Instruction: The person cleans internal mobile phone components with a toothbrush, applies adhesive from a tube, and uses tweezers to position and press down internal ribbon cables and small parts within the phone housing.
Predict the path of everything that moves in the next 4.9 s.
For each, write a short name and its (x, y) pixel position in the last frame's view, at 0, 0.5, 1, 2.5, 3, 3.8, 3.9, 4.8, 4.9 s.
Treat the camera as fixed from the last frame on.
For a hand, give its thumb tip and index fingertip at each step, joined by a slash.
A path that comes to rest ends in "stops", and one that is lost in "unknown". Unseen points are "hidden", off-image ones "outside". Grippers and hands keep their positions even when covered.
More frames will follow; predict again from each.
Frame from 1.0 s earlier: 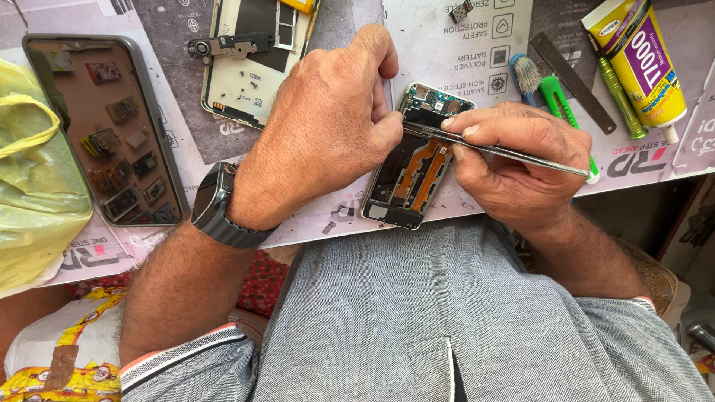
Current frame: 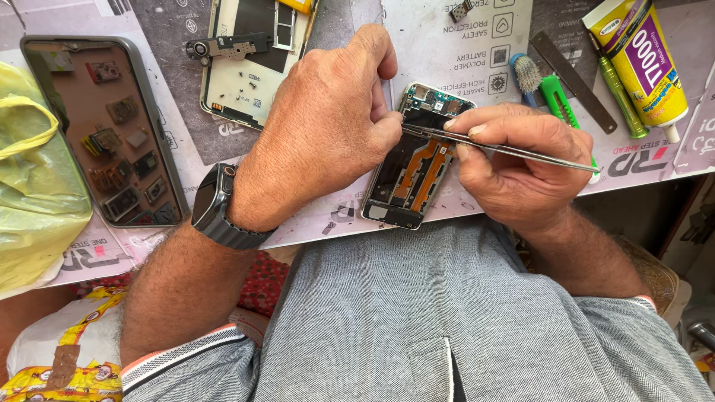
metal tweezers: (502, 148) (499, 145) (500, 144) (509, 148) (495, 141) (488, 148) (488, 151) (483, 156) (483, 158)
left hand: (389, 106)/(385, 77) (391, 107)/(385, 77) (391, 107)/(385, 77) (384, 105)/(383, 76) (384, 106)/(384, 75) (385, 106)/(385, 75) (384, 106)/(386, 76) (384, 109)/(381, 95) (384, 118)/(379, 115)
right hand: (459, 144)/(485, 128) (455, 139)/(481, 125) (455, 140)/(483, 123) (447, 150)/(462, 122) (444, 139)/(453, 119) (430, 141)/(443, 122) (430, 142)/(443, 124) (429, 146)/(441, 130) (429, 148)/(442, 131)

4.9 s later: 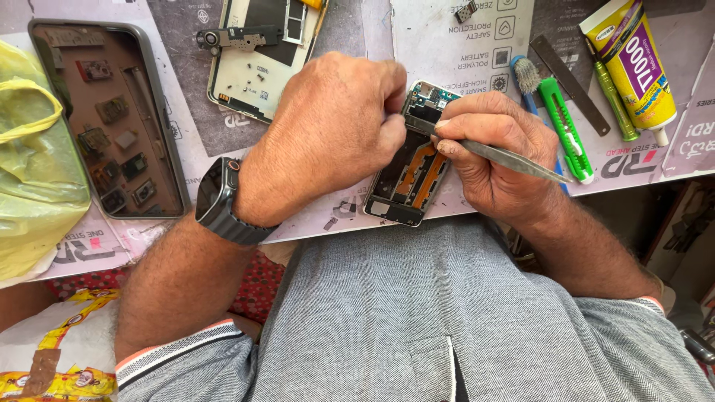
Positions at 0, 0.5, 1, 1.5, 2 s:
metal tweezers: (488, 152) (486, 158) (488, 156) (507, 133) (511, 136)
right hand: (435, 141)/(448, 125) (431, 149)/(448, 132) (433, 145)/(447, 128) (455, 134)/(457, 116) (462, 135)/(464, 116)

